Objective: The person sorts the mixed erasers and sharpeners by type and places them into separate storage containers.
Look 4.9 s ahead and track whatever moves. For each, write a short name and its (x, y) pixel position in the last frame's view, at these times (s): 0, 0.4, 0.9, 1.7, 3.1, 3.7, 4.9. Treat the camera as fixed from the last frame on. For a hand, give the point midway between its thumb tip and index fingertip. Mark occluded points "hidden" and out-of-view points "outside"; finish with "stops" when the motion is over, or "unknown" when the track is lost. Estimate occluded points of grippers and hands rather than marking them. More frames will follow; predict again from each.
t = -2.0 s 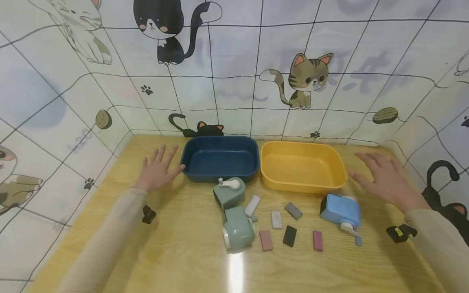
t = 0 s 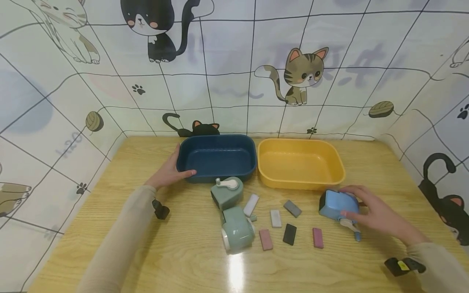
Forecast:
blue crank pencil sharpener: (339, 206) (339, 204) (336, 207) (335, 205) (327, 184) (319, 169) (302, 143)
right hand: (344, 202) (338, 202) (334, 203) (334, 201) (324, 182) (316, 167) (302, 142)

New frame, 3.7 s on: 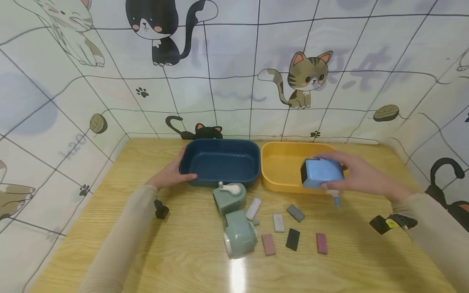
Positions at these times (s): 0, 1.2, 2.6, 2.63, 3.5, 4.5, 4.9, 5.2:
blue crank pencil sharpener: (322, 173) (303, 147) (288, 153) (288, 153) (278, 156) stops
right hand: (320, 172) (306, 146) (287, 152) (287, 152) (279, 154) (276, 156) (280, 153) (281, 151)

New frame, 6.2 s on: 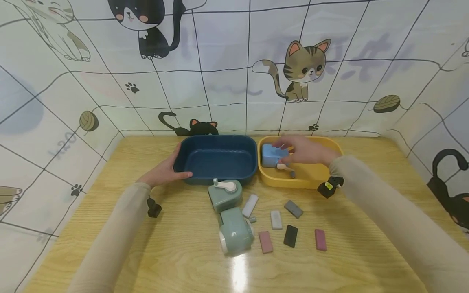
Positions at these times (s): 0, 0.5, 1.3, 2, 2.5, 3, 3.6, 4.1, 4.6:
right hand: (279, 155) (276, 161) (272, 175) (263, 191) (252, 207) (243, 216) (238, 222) (235, 227) (233, 230)

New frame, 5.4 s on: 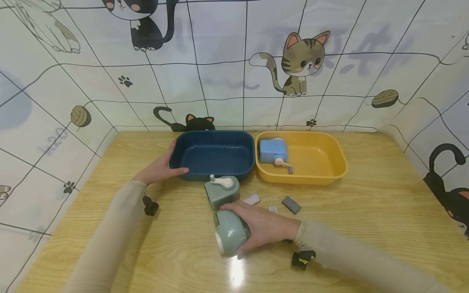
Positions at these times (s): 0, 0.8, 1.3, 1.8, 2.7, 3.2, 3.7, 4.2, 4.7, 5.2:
large green pencil sharpener with round white front: (232, 232) (232, 232) (239, 228) (251, 218) (264, 206) (271, 202) (277, 193) (283, 183) (292, 175) (298, 166)
right hand: (230, 231) (232, 232) (238, 225) (251, 217) (266, 204) (272, 200) (278, 192) (284, 184) (292, 175) (298, 166)

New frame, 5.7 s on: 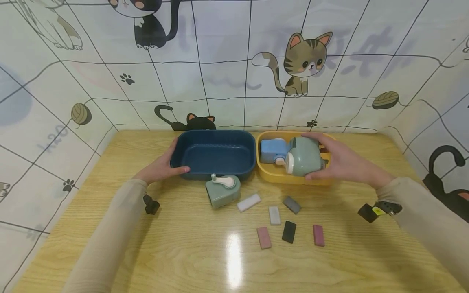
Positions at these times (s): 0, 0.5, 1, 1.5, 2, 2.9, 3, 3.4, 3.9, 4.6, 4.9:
large green pencil sharpener with round white front: (305, 156) (306, 149) stops
right hand: (306, 156) (309, 148) (311, 146) (309, 147) (307, 147) (304, 150) (304, 150) (304, 150) (306, 144) (308, 144) (301, 150)

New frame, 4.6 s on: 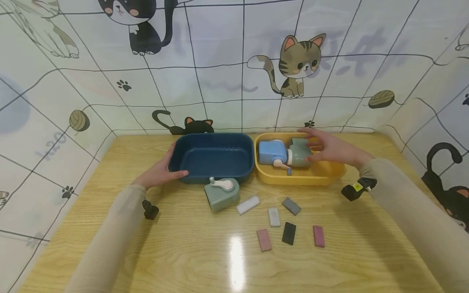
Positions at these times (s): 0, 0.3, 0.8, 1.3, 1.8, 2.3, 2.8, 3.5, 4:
right hand: (304, 145) (298, 151) (284, 165) (271, 171) (251, 184) (238, 190) (232, 191) (228, 199) (222, 197)

